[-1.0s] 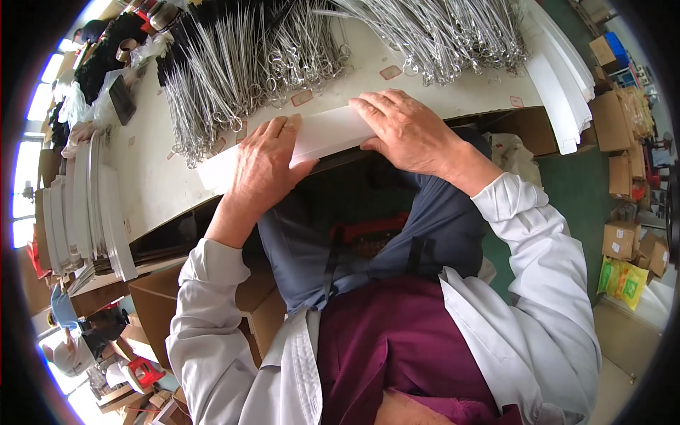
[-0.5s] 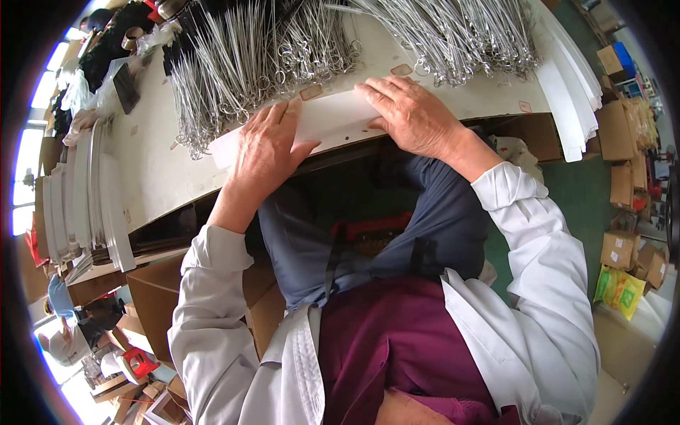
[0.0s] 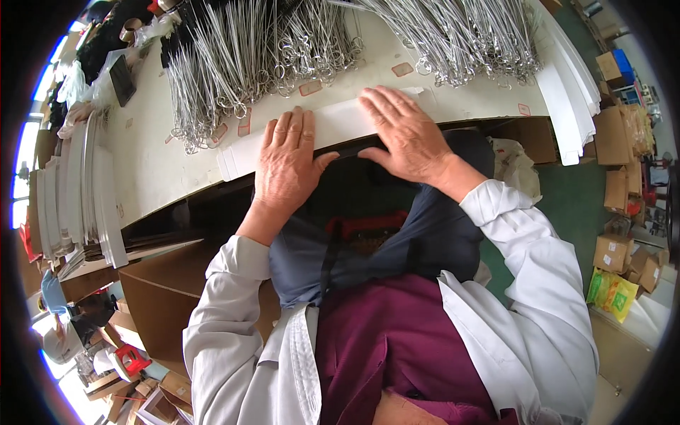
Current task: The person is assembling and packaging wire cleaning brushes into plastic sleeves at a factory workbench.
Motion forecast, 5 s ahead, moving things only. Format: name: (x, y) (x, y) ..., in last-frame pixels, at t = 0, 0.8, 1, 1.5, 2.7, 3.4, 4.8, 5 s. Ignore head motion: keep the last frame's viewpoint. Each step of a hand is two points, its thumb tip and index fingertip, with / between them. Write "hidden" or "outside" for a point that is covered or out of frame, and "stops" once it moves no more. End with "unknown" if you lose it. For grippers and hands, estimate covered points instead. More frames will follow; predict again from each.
long white cardboard sleeve box: (326, 124) (317, 180) (328, 181) (336, 203) (346, 226) (347, 227) (165, 184) (159, 183)
left hand: (328, 152)/(306, 112) (290, 206)/(273, 160) (329, 205)/(313, 165) (343, 226)/(322, 182) (360, 227)/(336, 202) (360, 230)/(338, 203) (165, 146)/(146, 162) (173, 134)/(156, 147)
right hand: (363, 147)/(357, 102) (391, 155)/(374, 133) (359, 174)/(345, 147) (352, 197)/(352, 189) (349, 209)/(349, 204) (352, 215)/(350, 208) (254, 115)/(266, 111) (243, 105)/(254, 110)

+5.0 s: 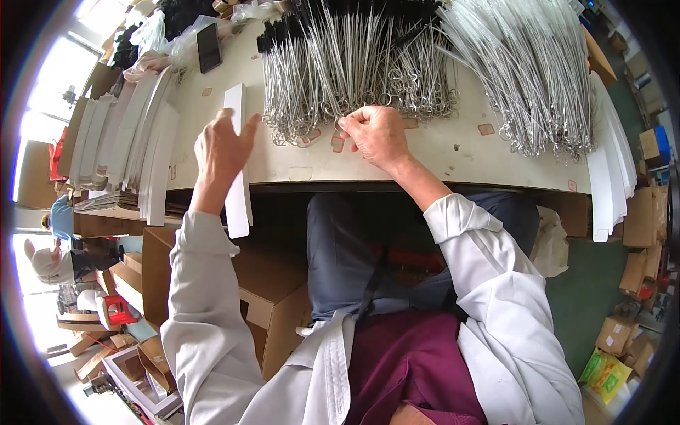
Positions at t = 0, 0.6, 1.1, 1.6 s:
small bunch of wire cleaning brushes: hidden (335, 113) (352, 138) (437, 130)
left hand: (259, 119)/(234, 124) (339, 122)/(349, 130) (359, 158)/(371, 164) (402, 195)/(411, 197)
right hand: (340, 117)/(347, 125) (351, 170)/(360, 167) (349, 106)/(328, 123) (434, 117)/(418, 118)

